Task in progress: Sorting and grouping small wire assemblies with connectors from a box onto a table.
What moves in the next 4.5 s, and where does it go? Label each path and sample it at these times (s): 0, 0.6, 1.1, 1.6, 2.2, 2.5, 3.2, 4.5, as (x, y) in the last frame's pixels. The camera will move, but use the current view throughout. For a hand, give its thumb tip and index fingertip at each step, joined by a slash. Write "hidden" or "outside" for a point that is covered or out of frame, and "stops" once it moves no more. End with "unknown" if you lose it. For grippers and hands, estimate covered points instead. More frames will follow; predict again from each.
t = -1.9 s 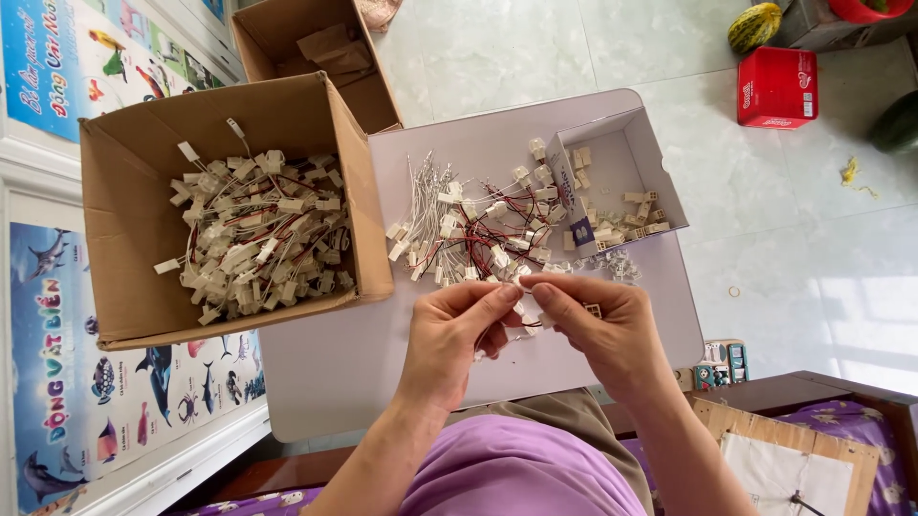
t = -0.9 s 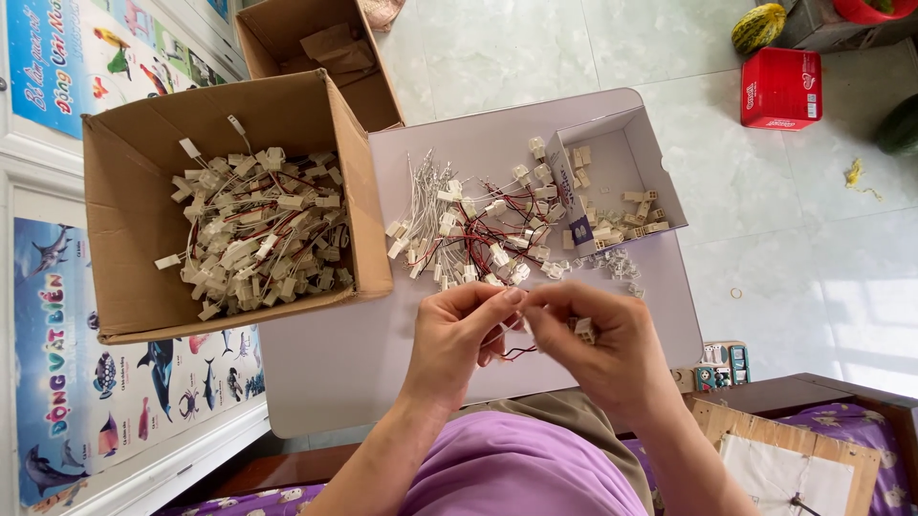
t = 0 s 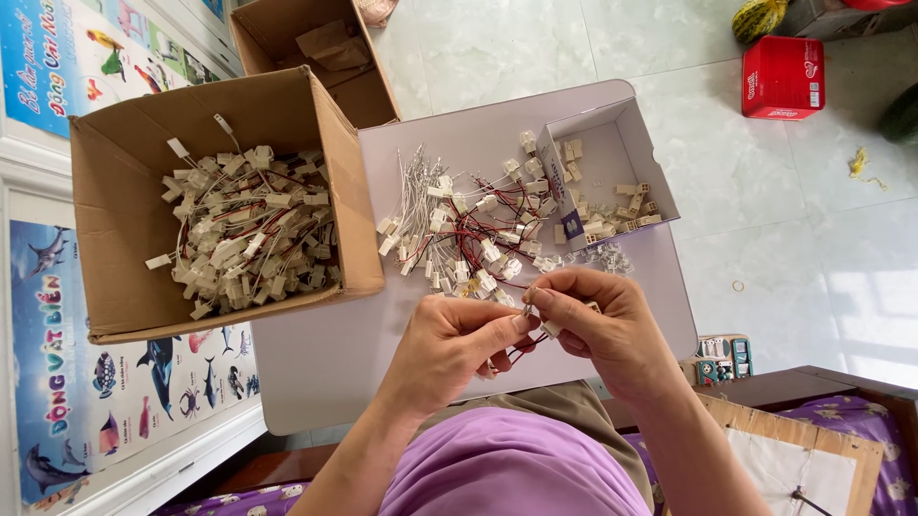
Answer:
wire assembly with white connectors: (534, 335) (538, 324) (522, 319) (517, 316) (560, 321) (534, 336) (525, 323) hidden
cream connector housing: (591, 308) (595, 302) (571, 315) (566, 312) (620, 298) (600, 310) hidden hidden
left hand: (519, 320)/(535, 323) (515, 338)/(525, 357) (516, 331)/(512, 348) (515, 321)/(514, 334) (479, 305)/(479, 304) (498, 306)/(495, 301) (517, 307)/(522, 298) (465, 286)/(471, 271)
right hand: (543, 294)/(531, 296) (561, 286)/(544, 309) (530, 295)/(519, 299) (529, 294)/(518, 298) (581, 279)/(576, 304) (564, 294)/(559, 317) (535, 298)/(519, 309) (518, 276)/(499, 291)

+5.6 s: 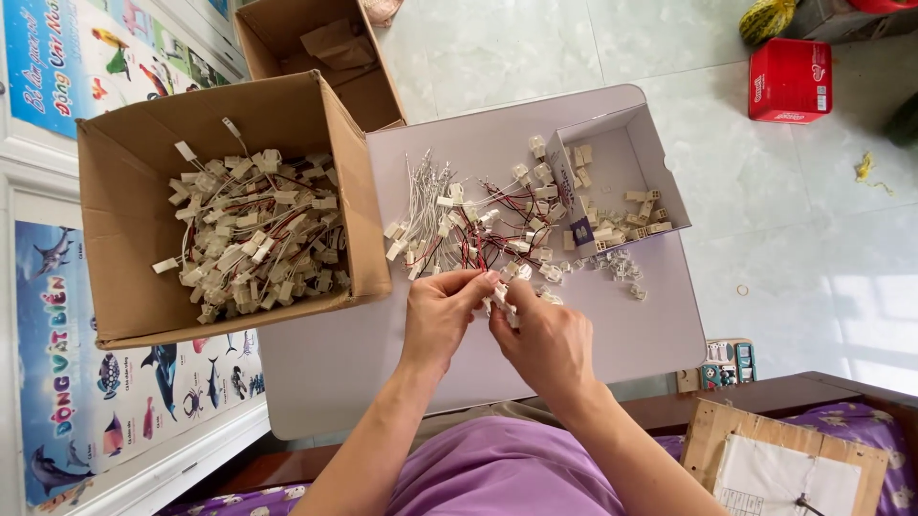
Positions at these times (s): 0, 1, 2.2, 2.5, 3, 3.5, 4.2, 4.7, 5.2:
red-black wire with white connector: (491, 287) (502, 302) (515, 335) (515, 330) (514, 296) (666, 322) (689, 369) (600, 334) (578, 314)
cream connector housing: hidden (567, 296) (539, 322) (524, 320) (523, 293) (702, 328) (732, 366) (622, 328) (583, 309)
left hand: (490, 275)/(494, 278) (510, 310)/(514, 319) (514, 346)/(500, 358) (513, 343)/(502, 356) (509, 300)/(513, 313) (609, 310)/(612, 300) (611, 340)/(615, 339) (581, 291)/(576, 283) (580, 320)/(567, 312)
right hand: (496, 306)/(512, 303) (518, 285)/(510, 288) (562, 301)/(535, 319) (541, 305)/(523, 323) (542, 280)/(519, 293) (715, 317)/(692, 333) (752, 350)/(740, 356) (632, 318)/(624, 312) (600, 305)/(598, 308)

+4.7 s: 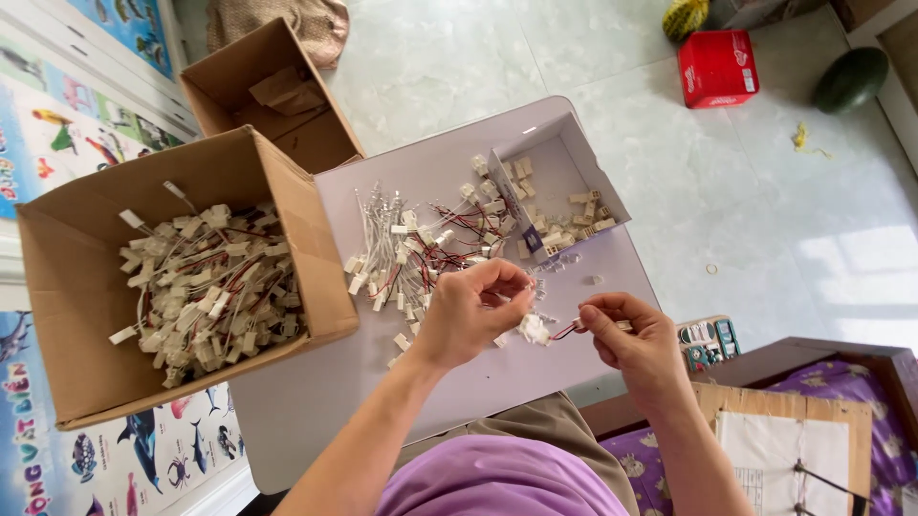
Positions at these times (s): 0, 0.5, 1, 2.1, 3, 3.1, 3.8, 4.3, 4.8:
red-black wire with white connector: (561, 333) (529, 318) (508, 331) (466, 365) (486, 380) (489, 369) (486, 346) (484, 343) (486, 338)
white wire with plug: hidden hidden hidden (402, 287) (434, 396) (438, 393) (422, 430) (420, 424) (417, 431)
cream connector housing: (581, 324) (536, 313) (516, 324) (482, 339) (503, 337) (504, 337) (505, 321) stops
left hand: (529, 295)/(525, 288) (527, 325)/(515, 319) (506, 338)/(505, 321) (419, 266)/(425, 274) (454, 335)/(469, 341) (454, 336)/(466, 345) (466, 366)/(470, 376) (468, 358)/(472, 371) (474, 355)/(485, 371)
right hand: (588, 312)/(581, 308) (551, 306)/(550, 309) (531, 314)/(529, 321) (483, 310)/(472, 322) (498, 300)/(478, 300) (496, 302)/(483, 303) (521, 285)/(502, 308) (519, 290)/(501, 302) (506, 297)/(494, 307)

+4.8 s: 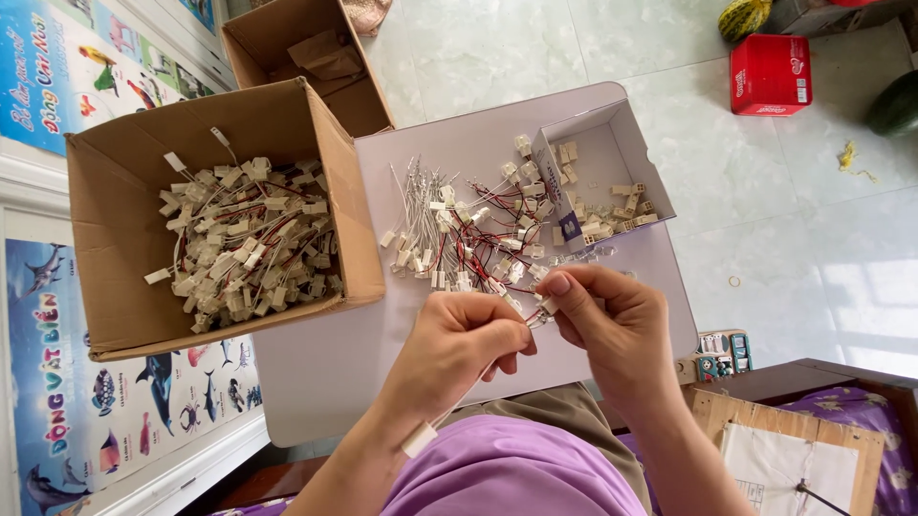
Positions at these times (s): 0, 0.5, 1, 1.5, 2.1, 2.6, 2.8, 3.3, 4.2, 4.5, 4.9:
red-black wire with white connector: (532, 318) (528, 313) (524, 313) (510, 319) (529, 326) (658, 341) (639, 346) (564, 332) (390, 231) hidden hidden
white wire with plug: (456, 401) (523, 319) (520, 317) (519, 315) (536, 322) (629, 363) (603, 360) (533, 353) (388, 273) hidden hidden
cream connector housing: (548, 305) (538, 304) (533, 306) (536, 305) (553, 310) (692, 329) (662, 332) (583, 317) (401, 227) hidden hidden
left hand: (520, 333)/(529, 351) (524, 328)/(523, 337) (522, 325)/(527, 333) (525, 315)/(519, 318) (551, 316)/(540, 319) (558, 336)/(564, 333) (562, 330)/(562, 327) (567, 295)/(577, 277) (388, 259)/(389, 236) (405, 208)/(414, 208) (434, 221)/(441, 225)
right hand: (557, 280)/(540, 289) (550, 280)/(534, 287) (543, 288)/(536, 283) (545, 286)/(538, 284) (574, 288)/(553, 294) (708, 301)/(691, 321) (667, 305)/(652, 318) (588, 292)/(570, 300) (578, 286)/(558, 301) (586, 270)/(564, 287) (576, 269)/(557, 286)

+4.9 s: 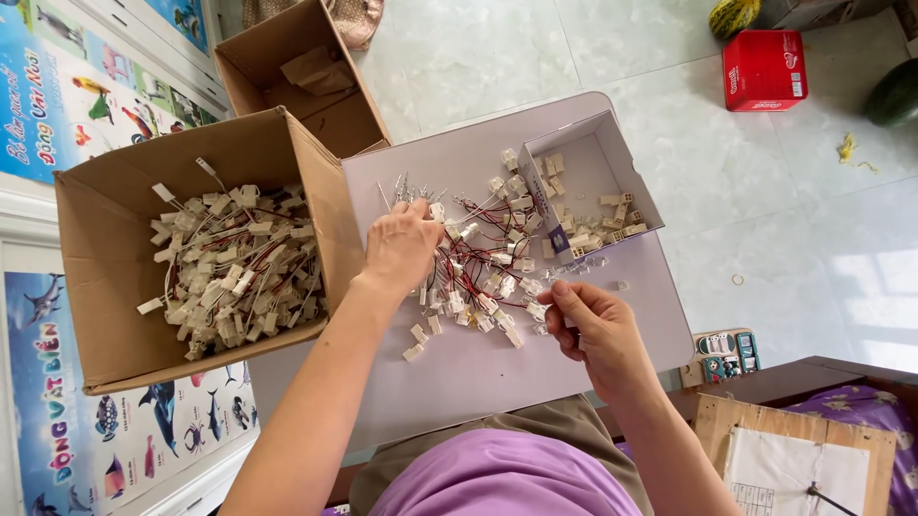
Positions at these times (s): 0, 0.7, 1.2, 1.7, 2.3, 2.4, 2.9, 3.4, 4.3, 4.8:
red-black wire with white connector: hidden (441, 271) (467, 296) (481, 374) (486, 360) (484, 356) (482, 331) (475, 329) (507, 335) (511, 334)
cream connector housing: hidden (487, 300) (476, 323) (524, 322) (520, 323) (519, 321) (528, 320) (536, 318) (536, 323) (527, 329)
left hand: (423, 239)/(430, 243) (431, 271)/(429, 246) (464, 299)/(479, 290) (501, 331)/(507, 329) (495, 315)/(499, 316) (488, 313)/(494, 316) (477, 313)/(485, 318) (473, 320)/(473, 329) (502, 336)/(494, 356) (507, 340)/(498, 353)
right hand: (563, 285)/(546, 302) (481, 297)/(484, 314) (479, 327)/(475, 346) (536, 309)/(510, 295) (531, 299)/(511, 294) (529, 300)/(510, 295) (523, 302)/(507, 299) (539, 318)/(513, 279) (552, 302)/(529, 314) (541, 307)/(525, 317)

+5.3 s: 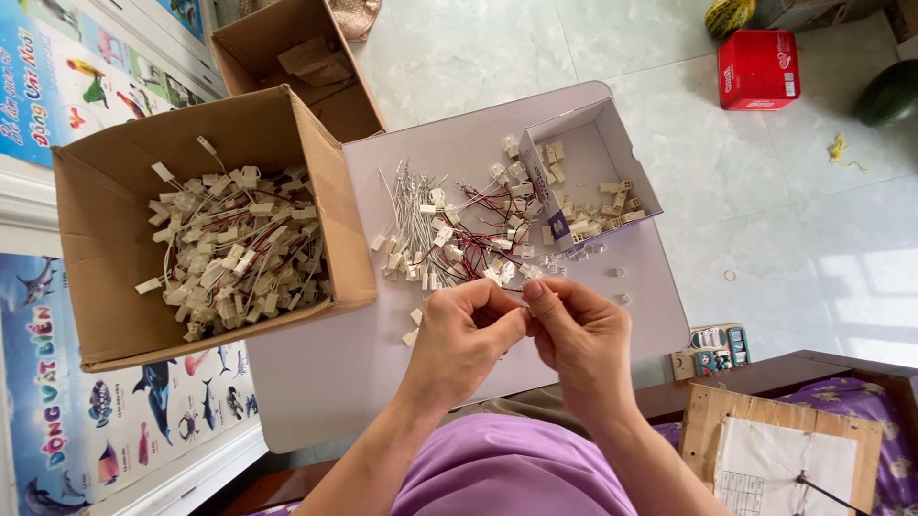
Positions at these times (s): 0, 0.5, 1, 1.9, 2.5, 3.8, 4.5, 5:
red-black wire with white connector: (522, 307) (620, 336) (569, 337) (543, 306) (539, 304) (480, 339) (530, 383) (581, 395)
white wire with plug: hidden hidden hidden hidden hidden (424, 248) (449, 287) (474, 298)
cream connector housing: (531, 308) (649, 317) (589, 323) (561, 297) (552, 299) (495, 311) (497, 350) (538, 371)
left hand: (524, 313)/(520, 325) (557, 331)/(554, 321) (575, 301)/(574, 297) (544, 312)/(547, 287) (537, 311)/(539, 289) (400, 252)/(396, 238) (421, 260)/(430, 287) (447, 286)/(480, 268)
right hand: (542, 287)/(529, 290) (654, 292)/(643, 309) (595, 301)/(579, 313) (581, 280)/(577, 289) (571, 280)/(570, 291) (499, 286)/(484, 296) (474, 320)/(466, 339) (505, 342)/(501, 367)

